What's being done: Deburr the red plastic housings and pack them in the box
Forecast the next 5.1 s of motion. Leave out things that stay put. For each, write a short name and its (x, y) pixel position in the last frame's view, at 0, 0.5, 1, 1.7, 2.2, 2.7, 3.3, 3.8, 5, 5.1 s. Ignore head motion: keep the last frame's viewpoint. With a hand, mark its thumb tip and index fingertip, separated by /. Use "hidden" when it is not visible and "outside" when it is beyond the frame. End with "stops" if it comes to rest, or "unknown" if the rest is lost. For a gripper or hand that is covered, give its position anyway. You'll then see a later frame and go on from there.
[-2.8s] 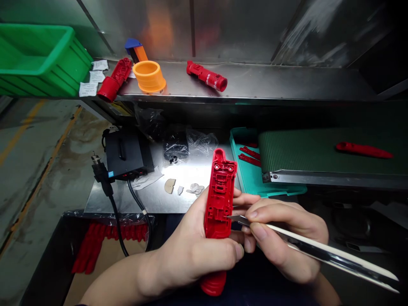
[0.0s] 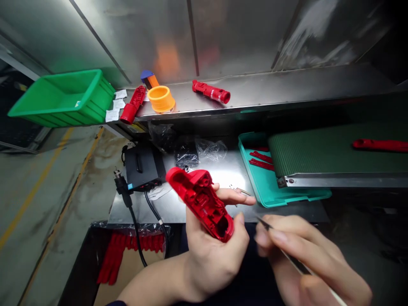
red plastic housing: (201, 204) (191, 218) (191, 218) (191, 220) (187, 221) (186, 224) (183, 224) (206, 206) (177, 222) (167, 223)
white utility knife: (301, 265) (299, 270) (301, 270) (301, 268) (298, 268) (298, 269) (294, 271) (304, 237) (223, 193) (223, 193)
left hand: (245, 216)/(223, 191) (237, 213)/(233, 201) (240, 217)/(227, 199) (238, 216)/(226, 202) (237, 212)/(222, 199) (237, 210)/(222, 199) (237, 210)/(223, 198) (234, 229)/(223, 188) (166, 205)/(185, 205) (154, 208)/(176, 207)
right hand: (287, 273)/(267, 236) (247, 240)/(242, 236) (248, 237)/(240, 239) (245, 234)/(238, 236) (246, 239)/(238, 243) (244, 238)/(238, 240) (244, 240)/(235, 244) (261, 203)/(260, 196) (200, 203)/(202, 199) (198, 201)/(201, 199)

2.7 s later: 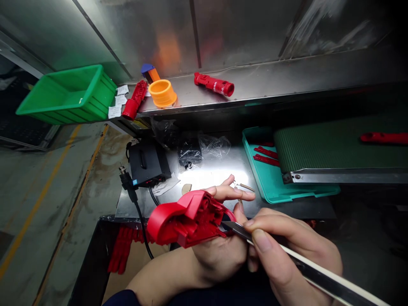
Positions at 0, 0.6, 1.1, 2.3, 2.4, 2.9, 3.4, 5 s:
red plastic housing: (189, 219) (186, 220) (210, 201) (181, 216) (171, 218) (169, 217) (206, 200) (218, 195)
white utility knife: (305, 266) (301, 269) (310, 233) (226, 189) stops
crumpled white cloth: (191, 197) (191, 197) (191, 197) (191, 197) (191, 197) (190, 199) (214, 183) (214, 183)
left hand: (241, 206)/(226, 194) (241, 206)/(227, 193) (239, 224)/(227, 183) (169, 201)/(188, 200) (158, 203)/(179, 202) (163, 196)/(182, 224) (198, 210)/(214, 203) (208, 182)/(219, 181)
right hand: (249, 234)/(243, 236) (248, 236)/(240, 240) (266, 198)/(265, 191) (204, 198)/(205, 195) (202, 196)/(204, 194) (160, 194)/(160, 188) (219, 182)/(220, 177) unknown

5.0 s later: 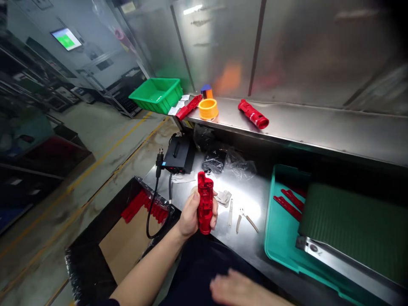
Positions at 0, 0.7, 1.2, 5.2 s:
red plastic housing: (205, 203) (183, 186) (165, 175) (130, 157)
left hand: (200, 189)/(214, 194) (188, 173)/(193, 180) (171, 169)/(172, 171) (130, 158)/(130, 166)

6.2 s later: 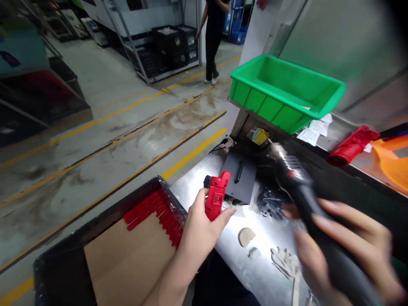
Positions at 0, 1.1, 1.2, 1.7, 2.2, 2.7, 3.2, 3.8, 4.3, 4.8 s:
red plastic housing: (217, 196) (226, 267) (251, 285) hidden hidden hidden hidden hidden hidden hidden
black hot air gun: (312, 217) (211, 176) stops
left hand: (232, 208)/(219, 205) (214, 226)/(245, 245) (232, 236)/(271, 257) unknown

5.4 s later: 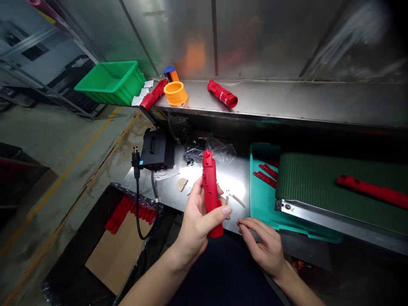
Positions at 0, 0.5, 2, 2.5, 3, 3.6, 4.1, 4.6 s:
red plastic housing: (212, 194) (214, 192) (219, 199) (265, 216) (240, 240) (237, 250) (223, 226) (154, 240)
red-handled screwdriver: (298, 265) (298, 265) (298, 265) (304, 280) outside (343, 305) (288, 296) (217, 282)
left hand: (233, 206)/(217, 182) (235, 219)/(218, 179) (241, 212)/(233, 184) (293, 233)/(272, 201) (228, 240)/(245, 234) (227, 243)/(244, 241) (238, 227)/(234, 217) (142, 247)/(182, 238)

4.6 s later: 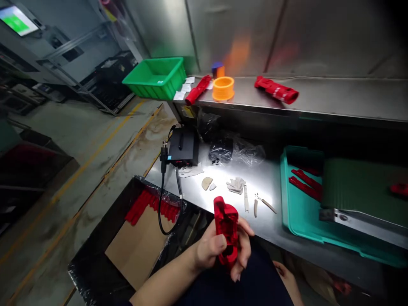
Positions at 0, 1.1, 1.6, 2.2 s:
red plastic housing: (226, 231) (169, 187) (165, 180) (159, 173)
left hand: (222, 236)/(253, 233) (164, 194)/(177, 180) (158, 188)/(171, 168) (154, 174)/(165, 163)
right hand: (271, 258)/(273, 262) (165, 210)/(170, 185) (157, 204)/(173, 176) (162, 198)/(160, 175)

